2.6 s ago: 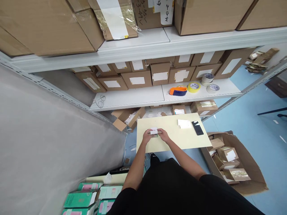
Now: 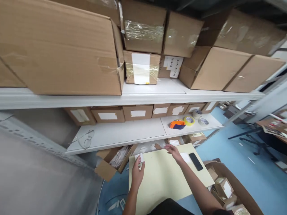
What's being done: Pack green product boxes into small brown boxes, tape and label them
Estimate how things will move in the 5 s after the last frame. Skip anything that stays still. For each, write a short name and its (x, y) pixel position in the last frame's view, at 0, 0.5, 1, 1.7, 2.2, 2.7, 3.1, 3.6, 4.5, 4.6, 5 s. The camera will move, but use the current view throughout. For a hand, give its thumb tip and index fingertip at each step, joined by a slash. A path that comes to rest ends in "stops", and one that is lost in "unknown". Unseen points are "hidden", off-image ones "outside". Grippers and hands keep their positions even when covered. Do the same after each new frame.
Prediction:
orange and blue tape dispenser: (178, 125) (178, 125) (170, 128) (180, 172) (188, 174) (192, 174) stops
left hand: (143, 162)/(140, 156) (158, 160)/(157, 151) (159, 159)/(152, 150) (178, 193)/(166, 181) (183, 209)/(172, 195) (196, 184)/(188, 175) (196, 166)/(191, 163) (197, 163)/(192, 160) outside outside unknown
right hand: (166, 148)/(165, 146) (180, 127)/(178, 121) (176, 132)/(175, 130) (189, 177)/(186, 171) (195, 179)/(192, 173) (208, 175)/(205, 167) (204, 158)/(204, 155) (199, 157)/(199, 153) outside/(183, 201) outside outside

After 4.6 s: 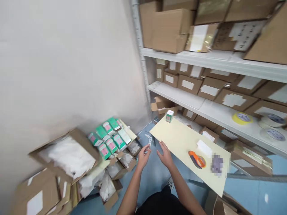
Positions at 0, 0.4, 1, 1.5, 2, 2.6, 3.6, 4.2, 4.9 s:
small brown cardboard box with white label: (34, 197) (34, 197) (34, 197) (34, 197) (35, 211) outside (102, 180) (163, 157) (173, 130)
left hand: (151, 149)/(150, 145) (96, 183)/(98, 175) outside outside unknown
right hand: (158, 151)/(158, 142) (114, 175)/(113, 164) (52, 209)/(49, 198) (48, 205)/(48, 197) outside/(50, 210) outside/(42, 198) (120, 205)/(128, 182) (176, 187)/(182, 172) (174, 148)/(178, 141)

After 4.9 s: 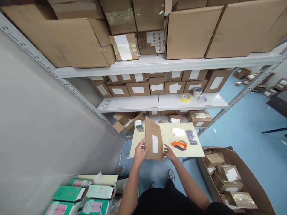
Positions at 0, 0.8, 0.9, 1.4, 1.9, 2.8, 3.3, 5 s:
left hand: (147, 148)/(145, 138) (150, 125)/(144, 122) (150, 124)/(145, 121) (147, 131)/(143, 126) (145, 139)/(141, 133) (147, 141)/(148, 140) (147, 137)/(145, 132) (148, 134)/(144, 131)
right hand: (164, 154)/(162, 144) (166, 145)/(164, 140) (166, 144)/(164, 140) (163, 135)/(165, 130) (160, 131)/(163, 128) (158, 141)/(160, 133) (157, 140)/(157, 135) (162, 140)/(162, 134)

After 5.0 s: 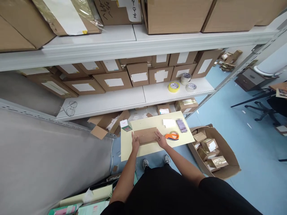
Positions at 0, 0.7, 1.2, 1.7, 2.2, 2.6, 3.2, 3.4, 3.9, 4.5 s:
orange and blue tape dispenser: (172, 136) (171, 135) (170, 128) (150, 135) (150, 137) (148, 137) (140, 137) (141, 134) (146, 134) (147, 136)
right hand: (155, 138)/(154, 132) (171, 138)/(170, 135) (169, 132)/(169, 129) (151, 138)/(149, 135) (150, 139)/(150, 136) (148, 140)/(147, 136) (141, 134)/(148, 135) (142, 133)/(148, 134) (146, 133)/(153, 134) (147, 135)/(153, 134)

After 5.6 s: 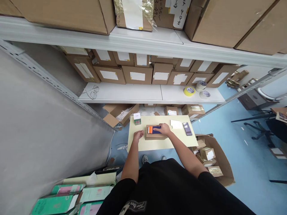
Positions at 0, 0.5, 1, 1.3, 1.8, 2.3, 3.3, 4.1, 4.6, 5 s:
orange and blue tape dispenser: (154, 130) (154, 130) (155, 130) (155, 130) (173, 130) (179, 132) (178, 137) stops
right hand: (153, 129)/(159, 130) (153, 129)/(159, 130) (152, 129)/(158, 129) (153, 130)/(159, 129) (171, 129)/(177, 130) (179, 131)/(184, 130) (164, 129)/(166, 129) (170, 129)/(167, 130) (165, 138)/(165, 134) (171, 139)/(170, 131)

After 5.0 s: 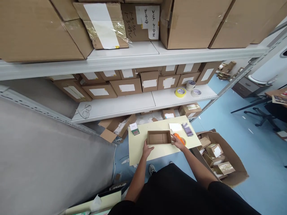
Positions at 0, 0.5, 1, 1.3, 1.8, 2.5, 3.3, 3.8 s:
small brown cardboard box with white label: (159, 138) (159, 136) (159, 138) (162, 137) (165, 154) outside outside outside
left hand: (154, 146)/(148, 137) (155, 139)/(154, 134) (156, 148)/(154, 145) (160, 148)/(159, 148) (169, 165)/(169, 167) outside outside outside
right hand: (172, 144)/(170, 135) (166, 136)/(164, 132) (169, 142)/(165, 130) (169, 138)/(163, 129) (164, 147)/(159, 142) outside outside outside

